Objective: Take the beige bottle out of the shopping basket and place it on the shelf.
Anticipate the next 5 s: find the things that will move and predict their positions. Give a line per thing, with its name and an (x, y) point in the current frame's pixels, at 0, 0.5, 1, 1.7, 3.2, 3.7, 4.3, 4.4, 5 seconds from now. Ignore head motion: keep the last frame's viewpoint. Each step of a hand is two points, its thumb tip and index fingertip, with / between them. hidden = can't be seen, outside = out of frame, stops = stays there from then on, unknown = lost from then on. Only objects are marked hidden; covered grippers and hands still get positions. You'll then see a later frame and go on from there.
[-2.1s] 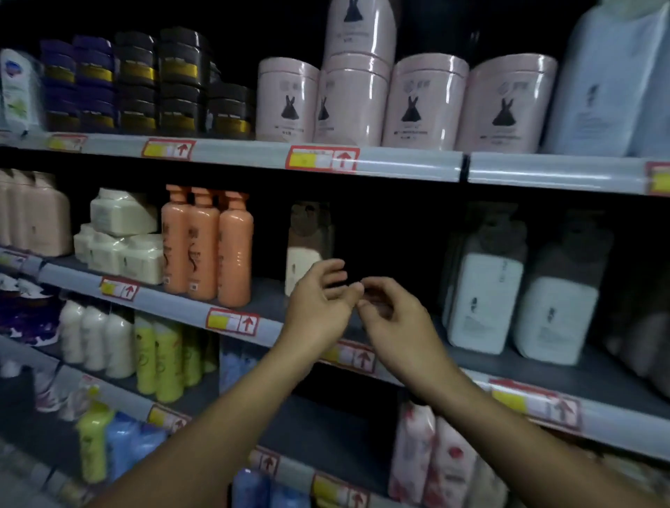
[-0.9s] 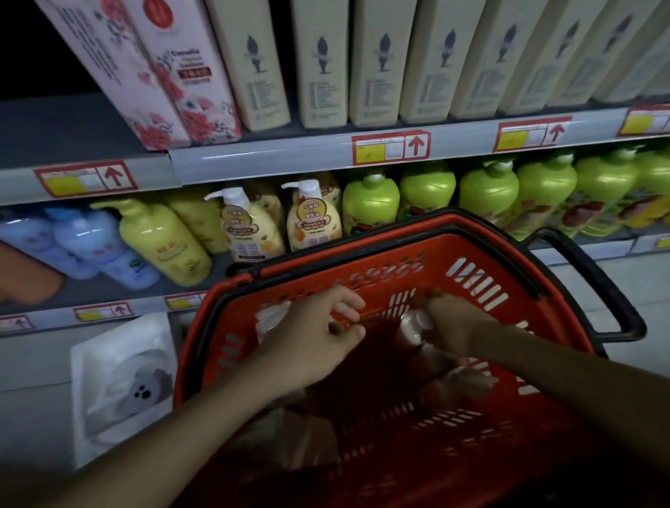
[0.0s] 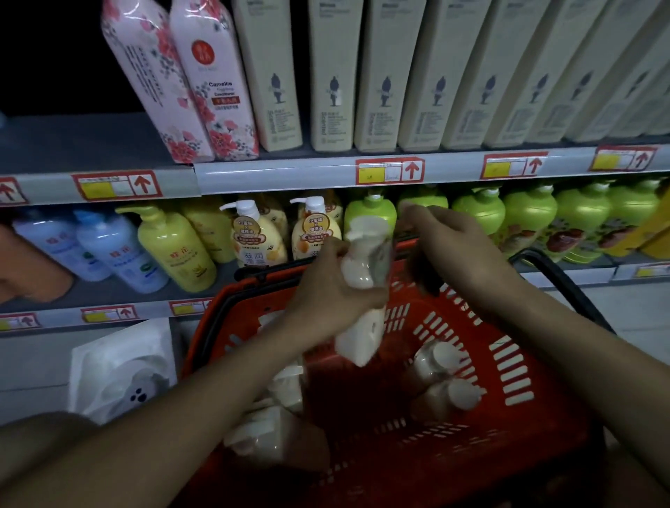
cream pump bottle with round green tag: (363, 293) (308, 237) hidden outside outside stops
cream pump bottle with round green tag: (431, 363) (431, 363) (431, 363) (431, 363) (431, 363) (431, 363) (419, 351) (414, 346) (389, 314)
left hand: (385, 296)/(362, 254) (290, 211)/(304, 170) unknown
right hand: (402, 199)/(402, 239) (336, 256)/(324, 219) unknown

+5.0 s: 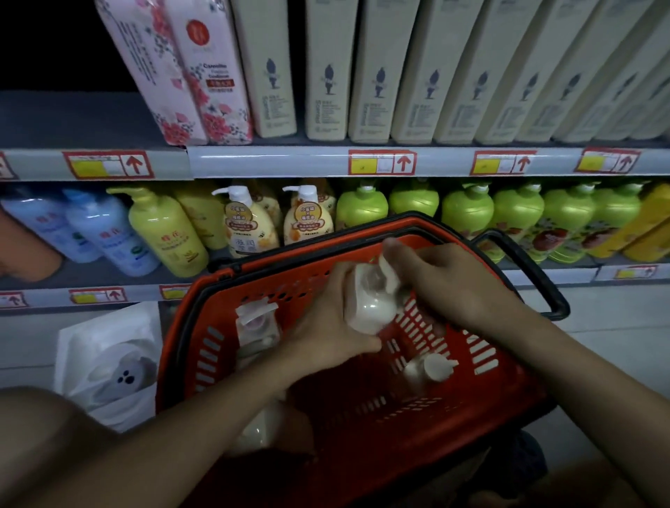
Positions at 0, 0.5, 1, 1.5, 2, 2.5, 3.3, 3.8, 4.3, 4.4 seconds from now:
cream pump bottle with round green tag: (372, 299) (343, 250) (186, 3) hidden outside outside outside outside stops
left hand: (383, 340)/(364, 272) (328, 267)/(354, 230) (149, 22)/outside unknown
right hand: (384, 240)/(415, 295) (352, 277)/(342, 263) (192, 78)/(212, 70) unknown

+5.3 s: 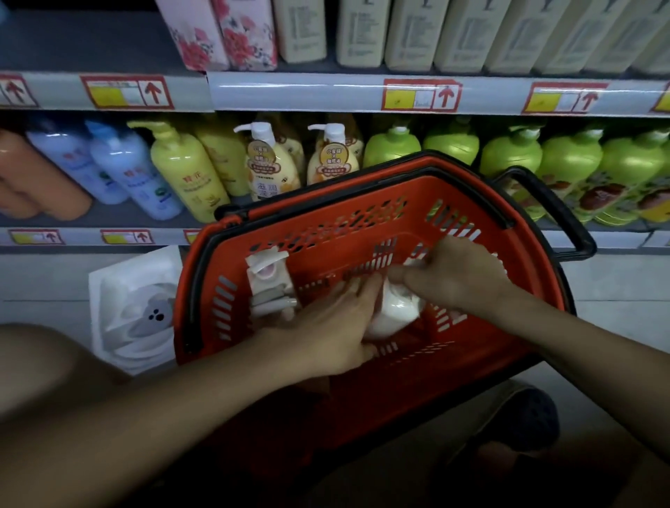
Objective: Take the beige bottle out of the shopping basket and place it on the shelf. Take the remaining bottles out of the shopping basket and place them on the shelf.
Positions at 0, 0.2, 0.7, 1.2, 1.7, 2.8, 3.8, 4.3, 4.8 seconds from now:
cream pump bottle with round green tag: (396, 307) (395, 273) (379, 209) hidden hidden outside outside stops
tall beige square bottle with orange tag: (276, 367) (276, 367) (276, 367) (276, 367) (276, 367) (276, 367) (276, 367) (276, 367) (283, 350)
left hand: (382, 348)/(387, 266) (403, 303)/(393, 227) (378, 179)/(376, 157) outside unknown
right hand: (382, 265)/(429, 292) (401, 226)/(423, 282) (390, 229)/(375, 228) outside unknown

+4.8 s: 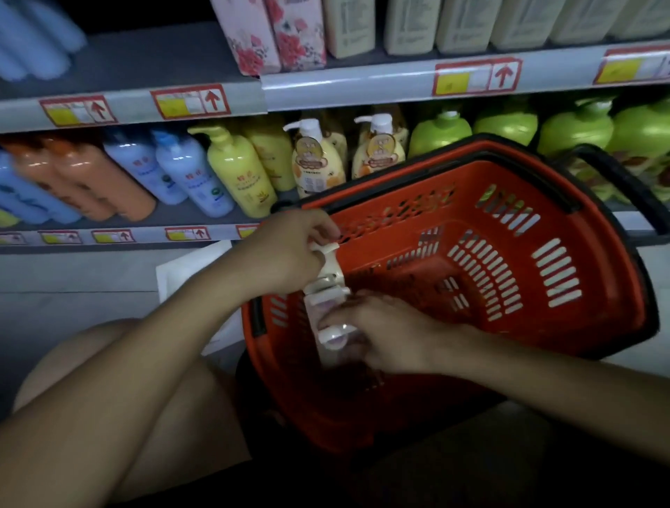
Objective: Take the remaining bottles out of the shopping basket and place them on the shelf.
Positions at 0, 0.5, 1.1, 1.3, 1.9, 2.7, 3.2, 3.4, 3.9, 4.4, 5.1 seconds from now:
tall beige square bottle with orange tag: (340, 340) (414, 349) (423, 325) (433, 309) (513, 320) (469, 231) hidden hidden hidden hidden hidden
left hand: (321, 253)/(341, 237) (354, 290)/(378, 273) (394, 331)/(394, 286) (416, 340)/(406, 279) (501, 291)/(435, 235) (495, 228)/(430, 193) unknown
right hand: (341, 354)/(323, 335) (405, 382)/(380, 328) (409, 334)/(419, 309) (417, 299)/(442, 283) (541, 249)/(515, 212) (457, 284)/(489, 249) outside unknown

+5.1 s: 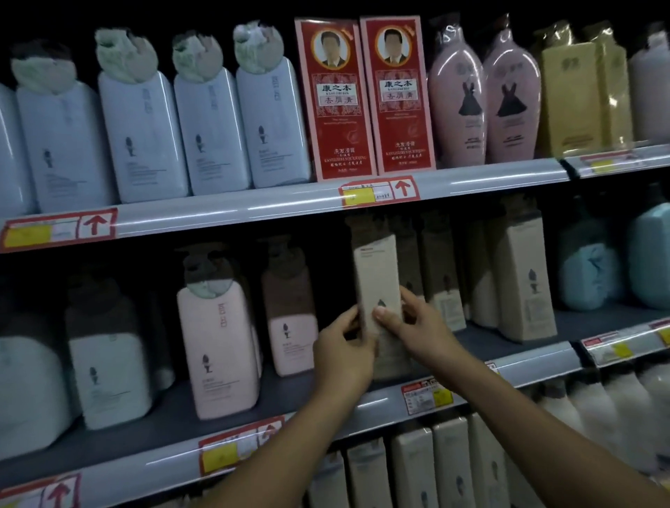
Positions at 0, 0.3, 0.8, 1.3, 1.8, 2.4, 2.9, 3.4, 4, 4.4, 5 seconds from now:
left hand: (374, 326)/(366, 299) (385, 350)/(372, 311) (388, 352)/(376, 329) (326, 402)/(309, 368) outside outside outside outside outside outside outside
right hand: (377, 310)/(375, 293) (382, 312)/(395, 300) (394, 315)/(391, 303) (329, 393)/(339, 375) outside outside outside outside outside outside outside

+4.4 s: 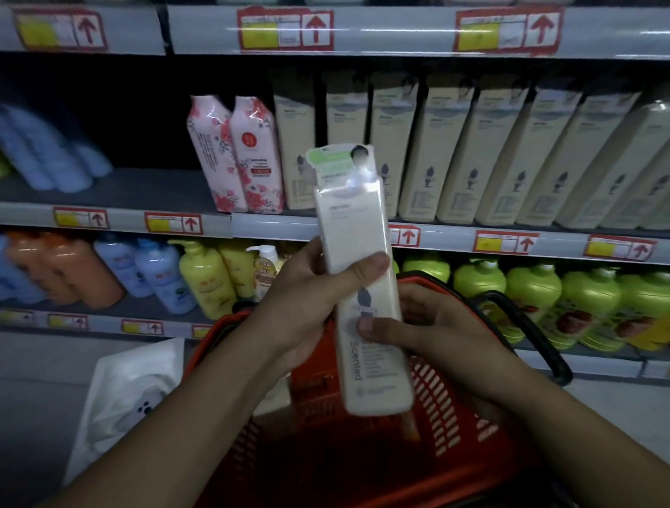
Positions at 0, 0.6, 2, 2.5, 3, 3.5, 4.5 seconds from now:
tall beige square bottle with green tag: (361, 288) outside outside outside outside outside hidden
tall beige square pump bottle: (274, 403) hidden hidden hidden hidden hidden (257, 384)
left hand: (378, 268)/(372, 250) outside outside outside outside (653, 90)/(644, 67) (226, 418)/(238, 394)
right hand: (357, 331)/(361, 303) outside outside outside outside outside (270, 391)/(274, 376)

